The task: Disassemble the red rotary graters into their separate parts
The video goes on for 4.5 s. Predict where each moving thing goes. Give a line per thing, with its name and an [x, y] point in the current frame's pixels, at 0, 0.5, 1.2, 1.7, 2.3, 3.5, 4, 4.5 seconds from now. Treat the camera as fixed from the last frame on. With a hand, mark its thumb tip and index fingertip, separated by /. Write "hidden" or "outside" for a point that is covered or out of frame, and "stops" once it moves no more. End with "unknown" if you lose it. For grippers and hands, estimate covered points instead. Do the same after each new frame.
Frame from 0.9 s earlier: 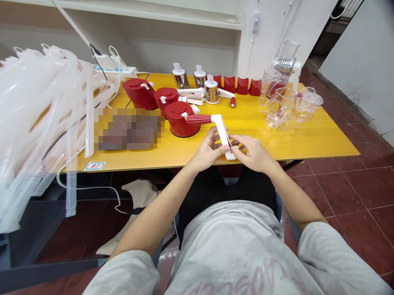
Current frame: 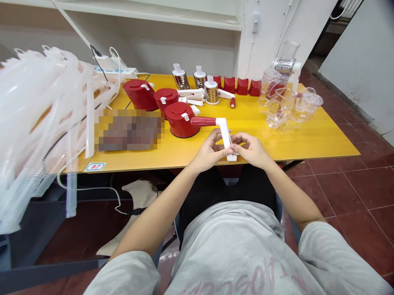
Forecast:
white crank arm with red grip: [225, 135] [228, 135] [225, 134] [223, 133] [231, 132] [224, 104] [214, 100] [214, 100]
thin white crank cover: [230, 139] [231, 139] [231, 134] [231, 134] [241, 130] [240, 129] [235, 110] [195, 104]
left hand: [234, 151]/[230, 133] [235, 150]/[228, 135] [233, 146]/[229, 133] [230, 144]/[230, 130] [236, 138]/[235, 137] [217, 104]/[219, 100] [229, 137]/[230, 132] [231, 147]/[232, 141]
right hand: [227, 146]/[229, 142] [229, 145]/[230, 143] [232, 141]/[228, 140] [231, 143]/[230, 139] [238, 131]/[240, 134] [237, 133]/[239, 134] [234, 117]/[232, 119] [194, 96]/[193, 94]

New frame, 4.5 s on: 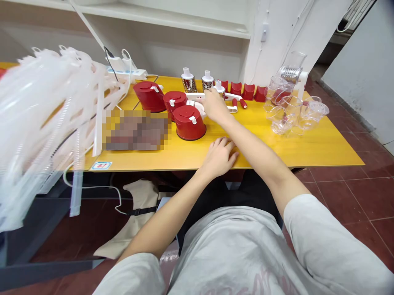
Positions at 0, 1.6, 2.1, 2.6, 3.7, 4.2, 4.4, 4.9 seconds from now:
red grater base: [281, 97] [281, 97] [290, 83] [287, 31] [236, 143] [232, 140] [231, 139] [229, 136]
clear grater housing: [292, 67] [292, 67] [307, 53] outside [235, 108] [230, 104] stops
steel grater drum: [290, 74] [290, 74] [303, 59] outside [236, 117] [231, 113] stops
white crank arm with red grip: [302, 85] [300, 89] [312, 77] [332, 17] [258, 130] [252, 136] [248, 136] [243, 143]
left hand: [236, 152]/[236, 145] [236, 152]/[237, 147] [236, 152]/[237, 147] [235, 149]/[234, 132] [248, 142]/[208, 114] [240, 141]/[217, 121] [242, 141]/[221, 125] [245, 141]/[223, 126]
right hand: [202, 100]/[201, 98] [295, 85]/[308, 80] [309, 63]/[325, 65] outside [250, 136]/[256, 111] [257, 160]/[257, 159] [251, 164]/[253, 167] [238, 175]/[251, 184]

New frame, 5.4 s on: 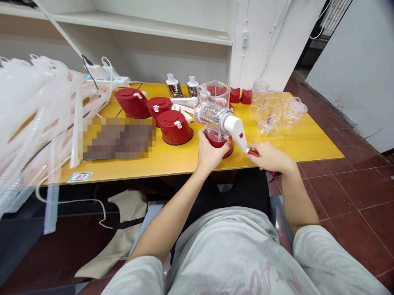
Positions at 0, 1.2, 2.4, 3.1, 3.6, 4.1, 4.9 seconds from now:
red grater base: [219, 143] [219, 149] [231, 130] [165, 154] [161, 155] [161, 155] [155, 156]
clear grater housing: [214, 109] [213, 115] [262, 80] [250, 86] [240, 92] [236, 99] [223, 109]
steel grater drum: [213, 116] [212, 124] [256, 92] [244, 98] [236, 104] [233, 109] [223, 119]
white crank arm with red grip: [239, 135] [240, 136] [278, 118] [270, 121] [264, 122] [261, 125] [254, 132]
red grater base: [175, 127] [175, 127] [175, 127] [175, 127] [176, 125] [172, 126] [163, 127]
left hand: [229, 142]/[210, 129] [223, 149]/[214, 129] [236, 138]/[228, 114] [168, 163]/[157, 135] [183, 129]/[171, 105] unknown
right hand: [249, 156]/[251, 159] [244, 153]/[245, 154] [261, 136]/[265, 138] [256, 140]/[260, 141] [253, 142]/[256, 143] [251, 144]/[256, 146] [247, 150]/[255, 152]

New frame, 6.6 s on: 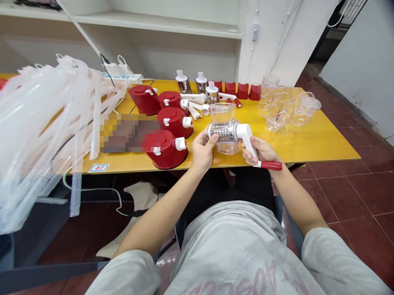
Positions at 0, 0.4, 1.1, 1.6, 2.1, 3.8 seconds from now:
clear grater housing: [223, 129] [226, 128] [224, 124] [233, 131] [253, 124] [324, 116]
white crank arm with red grip: [249, 143] [250, 144] [263, 133] [259, 137] [278, 130] [314, 131]
left hand: [218, 134]/[215, 133] [218, 133]/[217, 133] [216, 131]/[212, 126] [229, 138]/[219, 132] [207, 127]/[212, 129] [216, 130]/[214, 136]
right hand: [251, 136]/[243, 146] [253, 139]/[244, 145] [266, 129]/[257, 133] [238, 141]/[248, 129] [256, 133]/[266, 120] [326, 124]/[327, 121]

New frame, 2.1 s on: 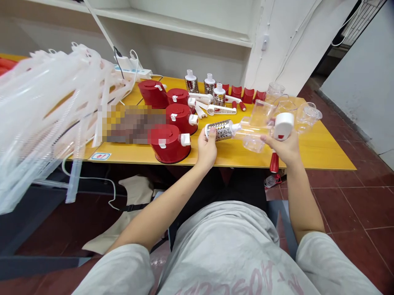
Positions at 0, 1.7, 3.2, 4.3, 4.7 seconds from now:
clear grater housing: [257, 127] [323, 127] [326, 130] stops
steel grater drum: [220, 130] [227, 135] [228, 137] [229, 135] [245, 116]
white crank arm with red grip: [281, 135] [313, 140] [315, 143] [258, 141] [263, 109]
left hand: [213, 126]/[216, 128] [222, 129]/[218, 136] [224, 130]/[218, 138] [222, 130]/[218, 135] [221, 130]/[216, 132]
right hand: [260, 136]/[270, 125] [325, 134]/[326, 132] [332, 135]/[328, 131] [239, 140]/[249, 141] [249, 107]/[255, 108]

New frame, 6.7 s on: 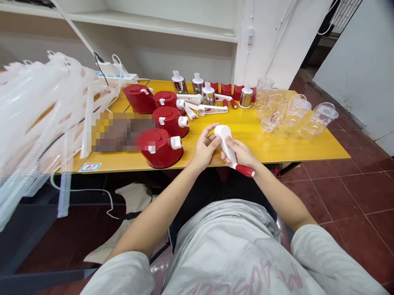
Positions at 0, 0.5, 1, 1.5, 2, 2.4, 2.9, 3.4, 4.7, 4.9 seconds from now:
white crank arm with red grip: [228, 146] [225, 148] [219, 144] [218, 137] [216, 137] [223, 149] [227, 152] [226, 153] [225, 152] [223, 150]
left hand: [221, 137]/[220, 128] [214, 132]/[220, 134] [206, 129]/[208, 131] [217, 135]/[221, 136] [212, 140]/[217, 130] [224, 155]/[224, 133] [236, 157]/[226, 138] [237, 154]/[227, 139] [232, 148]/[228, 133] [229, 145]/[227, 131]
right hand: [225, 134]/[222, 147] [222, 141]/[219, 147] [228, 161]/[223, 150] [226, 157]/[219, 146] [231, 141]/[231, 142] [231, 141]/[231, 138] [229, 142]/[233, 142] [228, 145]/[233, 144] [227, 139]/[234, 142] [232, 141]/[236, 140]

